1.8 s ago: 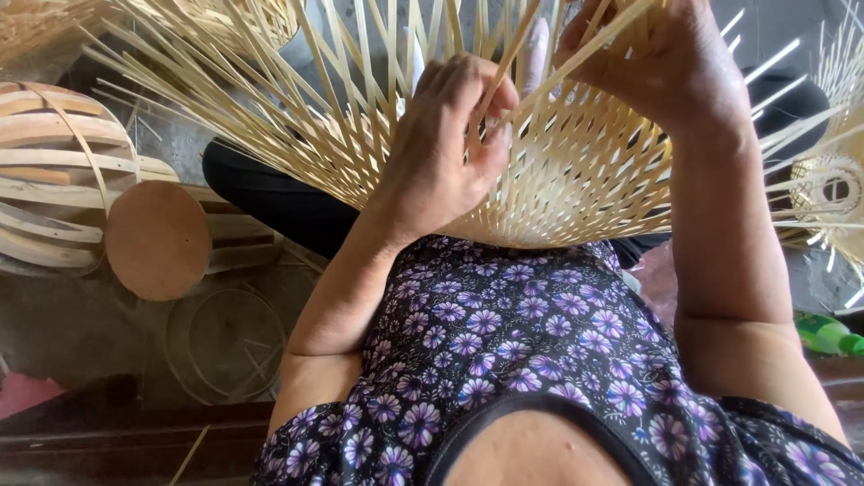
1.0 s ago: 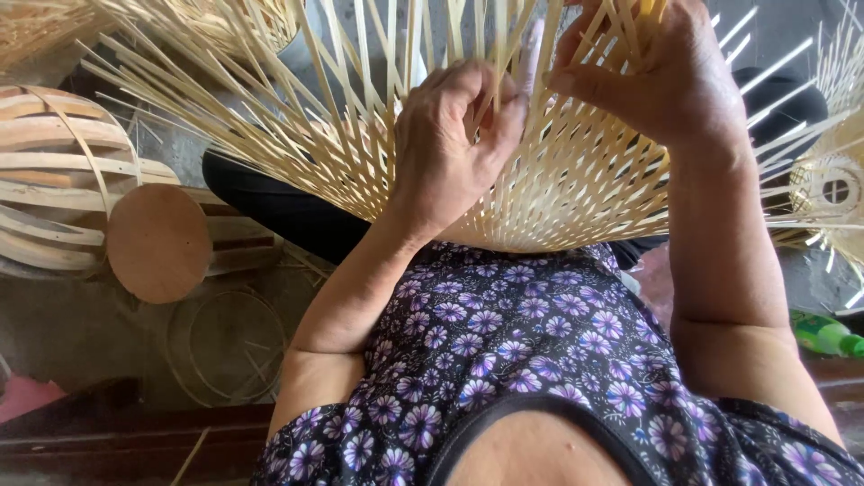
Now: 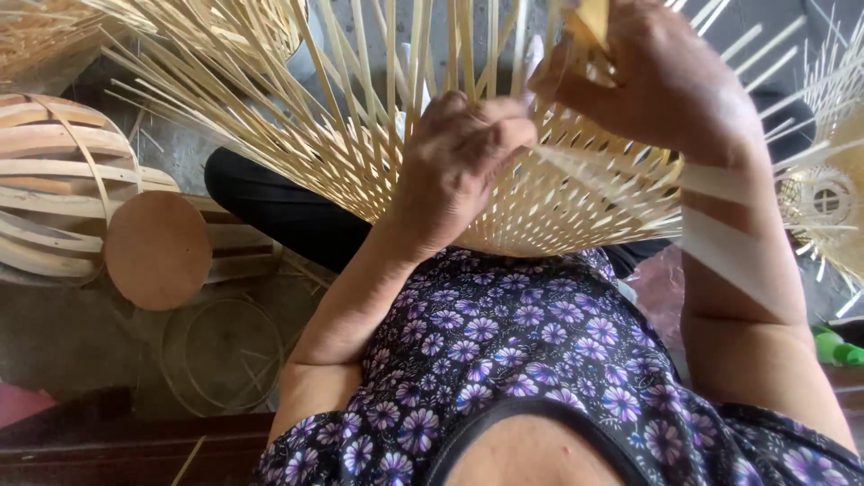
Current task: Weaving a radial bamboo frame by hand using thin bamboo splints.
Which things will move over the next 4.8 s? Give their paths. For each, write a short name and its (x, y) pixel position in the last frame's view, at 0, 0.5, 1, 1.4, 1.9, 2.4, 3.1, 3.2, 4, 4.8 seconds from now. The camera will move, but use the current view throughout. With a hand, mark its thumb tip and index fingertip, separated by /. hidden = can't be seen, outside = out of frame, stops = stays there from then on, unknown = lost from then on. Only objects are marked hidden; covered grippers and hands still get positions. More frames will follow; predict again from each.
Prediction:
woven radial bamboo frame: (529, 169) (519, 169) (517, 173) (518, 171) (507, 167) (508, 142) (498, 142) (498, 153) (521, 141) (494, 153)
left hand: (520, 135)/(525, 136) (516, 124)/(510, 120) (505, 128)/(504, 111) (444, 91)/(434, 38) (435, 128)/(428, 105) (287, 179)/(275, 173) (263, 158)/(240, 150) (330, 145)/(314, 126) (434, 115)/(396, 34) (452, 149)/(414, 59)
right hand: (552, 90)/(568, 35) (539, 100)/(552, 68) (565, 76)/(582, 69) (575, 73)/(595, 74) (579, 73)/(595, 80) (601, 58)/(612, 57) (592, 50)/outside (568, 41)/(594, 19) (603, 43)/(615, 53) (589, 64)/(603, 63)

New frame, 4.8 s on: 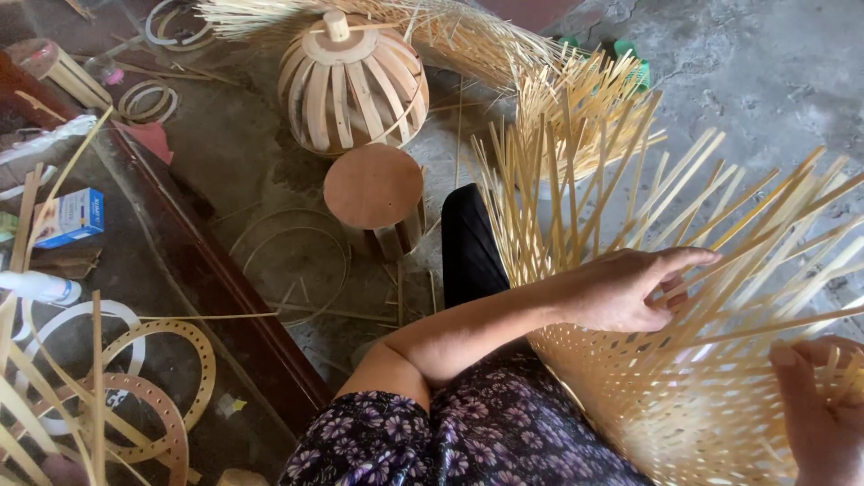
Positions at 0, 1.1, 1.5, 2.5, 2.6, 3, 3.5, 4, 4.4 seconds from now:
left hand: (670, 319)/(713, 255) (676, 311)/(687, 294) (654, 277)/(680, 243) (685, 299)/(697, 276) (689, 299)/(700, 276) (688, 305)/(689, 288) (686, 312)/(683, 305) (678, 320)/(679, 309) (687, 323)/(689, 302)
right hand: (782, 364)/(792, 374) (789, 365)/(794, 374) (814, 348)/(858, 340) (793, 350)/(801, 362) (792, 356)/(795, 364) (790, 352)/(799, 365) (799, 348)/(808, 360) (794, 352)/(801, 363) (799, 347)/(805, 361)

